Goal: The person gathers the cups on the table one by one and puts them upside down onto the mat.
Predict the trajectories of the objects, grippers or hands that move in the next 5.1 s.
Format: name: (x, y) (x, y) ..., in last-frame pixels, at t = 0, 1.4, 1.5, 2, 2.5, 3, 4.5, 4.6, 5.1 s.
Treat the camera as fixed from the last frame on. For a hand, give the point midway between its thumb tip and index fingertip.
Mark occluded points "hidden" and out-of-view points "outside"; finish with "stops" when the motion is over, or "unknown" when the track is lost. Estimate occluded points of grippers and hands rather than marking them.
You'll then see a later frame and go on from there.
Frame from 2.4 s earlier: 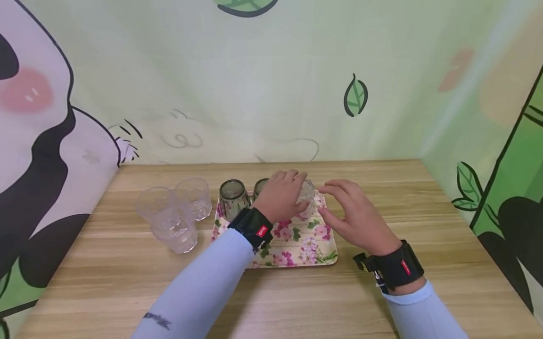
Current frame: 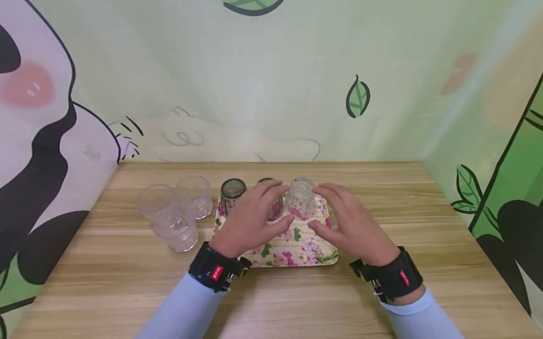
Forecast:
left hand: (286, 198) (278, 198) (278, 197) (276, 197) (273, 196) (272, 196) (221, 203) (216, 204) (203, 208)

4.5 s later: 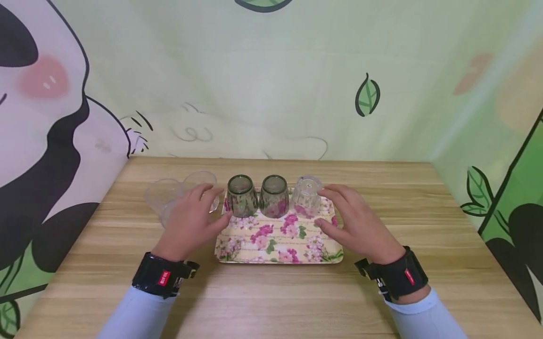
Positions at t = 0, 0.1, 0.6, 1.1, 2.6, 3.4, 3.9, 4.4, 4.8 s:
clear faceted glass cup: (182, 223) (182, 223) (182, 223) (182, 223) (182, 223) (187, 223) (194, 221) (209, 216) (225, 215)
left hand: (227, 199) (223, 200) (210, 203) (205, 204) (205, 207) (204, 210) (204, 206) (210, 200) (219, 199)

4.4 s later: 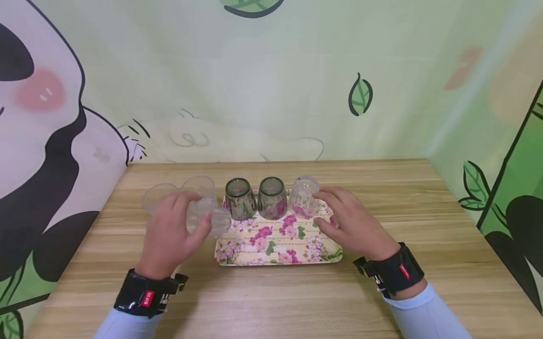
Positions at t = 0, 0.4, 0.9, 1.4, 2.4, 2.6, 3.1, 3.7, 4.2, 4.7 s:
clear faceted glass cup: (206, 220) (221, 218) (247, 220) (257, 216) (285, 220) (287, 219) (289, 220) (289, 222) (305, 219) (310, 220)
left hand: (207, 204) (216, 203) (239, 206) (249, 200) (274, 204) (275, 204) (276, 204) (275, 209) (266, 208) (262, 203)
right hand: (308, 205) (307, 205) (306, 206) (306, 206) (300, 213) (298, 217) (295, 218) (294, 219) (305, 209) (305, 208)

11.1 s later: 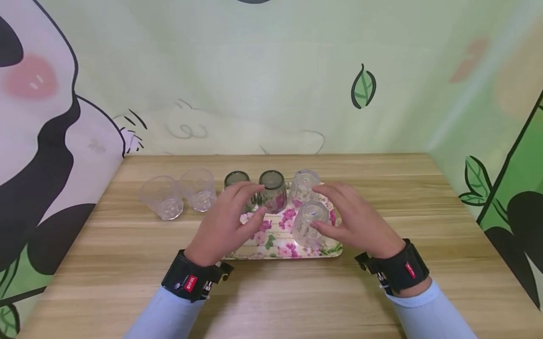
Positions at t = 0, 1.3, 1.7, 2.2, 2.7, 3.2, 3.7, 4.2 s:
left hand: (262, 196) (225, 179) (219, 177) (215, 176) stops

